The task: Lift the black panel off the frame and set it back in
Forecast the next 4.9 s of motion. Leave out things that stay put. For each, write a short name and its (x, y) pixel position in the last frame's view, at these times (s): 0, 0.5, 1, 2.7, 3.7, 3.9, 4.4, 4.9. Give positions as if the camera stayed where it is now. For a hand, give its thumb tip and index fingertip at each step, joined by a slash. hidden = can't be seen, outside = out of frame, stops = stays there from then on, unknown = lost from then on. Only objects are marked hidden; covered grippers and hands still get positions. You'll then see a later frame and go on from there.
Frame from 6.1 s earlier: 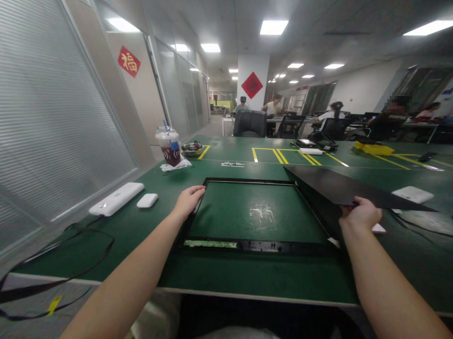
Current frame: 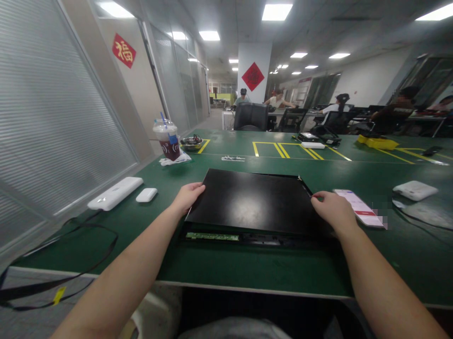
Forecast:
right hand: (313, 198)/(313, 198) (314, 198)/(313, 198) (323, 195)/(319, 195) (320, 208)/(309, 200) (317, 206)/(309, 201) stops

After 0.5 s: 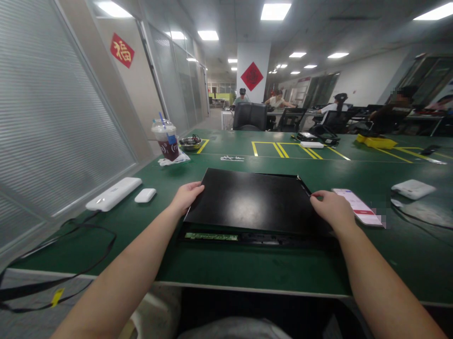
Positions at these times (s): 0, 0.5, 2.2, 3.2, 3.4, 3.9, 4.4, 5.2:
black monitor frame with green circuit board: (255, 237) (255, 237) (255, 237) (255, 237) (255, 237) (255, 238) (254, 234) (255, 206)
right hand: (313, 198)/(312, 197) (322, 194)/(317, 195) (319, 208)/(308, 200) (316, 206)/(308, 201) stops

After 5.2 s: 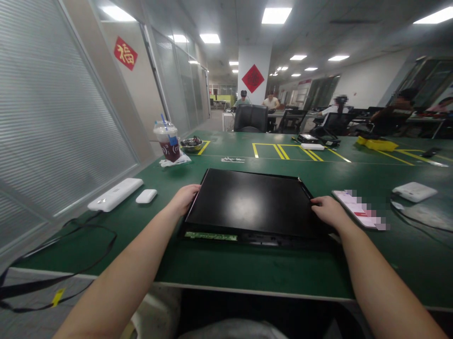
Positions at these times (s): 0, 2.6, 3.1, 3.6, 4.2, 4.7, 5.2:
black flat panel: (253, 202) hidden hidden (338, 183) (341, 182) (313, 172) (265, 185)
left hand: (206, 189)/(207, 187) (204, 197)/(205, 193) (205, 198)/(206, 194) (205, 199)/(205, 194) (205, 199)/(206, 194) (203, 182)/(201, 178) (201, 184)/(202, 176)

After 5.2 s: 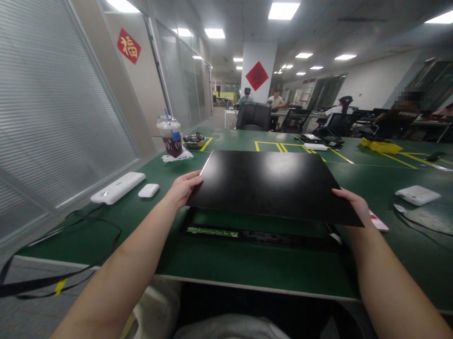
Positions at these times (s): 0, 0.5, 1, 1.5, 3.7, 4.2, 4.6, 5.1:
black flat panel: (268, 184) (261, 177) (259, 194) (259, 196) (258, 197) (258, 200) stops
left hand: (204, 181)/(204, 173) (202, 179)/(198, 169) (214, 189)/(206, 177) (216, 192)/(207, 179) (215, 194)/(208, 181) unknown

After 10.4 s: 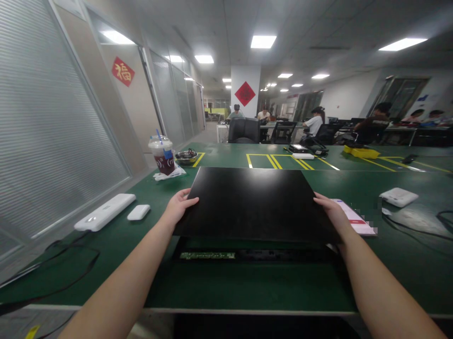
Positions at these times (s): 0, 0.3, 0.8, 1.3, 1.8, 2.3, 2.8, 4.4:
black flat panel: (255, 202) (251, 200) (274, 193) (329, 188) (328, 191) (322, 192) (322, 192) (259, 198)
left hand: (201, 200)/(194, 190) (195, 197)/(195, 191) (191, 194)/(186, 189) (201, 209)/(200, 199) (202, 213)/(202, 205) (195, 214)/(202, 205) (205, 215)/(204, 203) (194, 201)/(196, 193)
right hand: (312, 199)/(307, 192) (309, 198)/(302, 191) (323, 197)/(324, 193) (340, 199)/(353, 202) (338, 203)/(350, 204) (331, 206)/(339, 204) (331, 205)/(338, 202) (315, 200)/(306, 196)

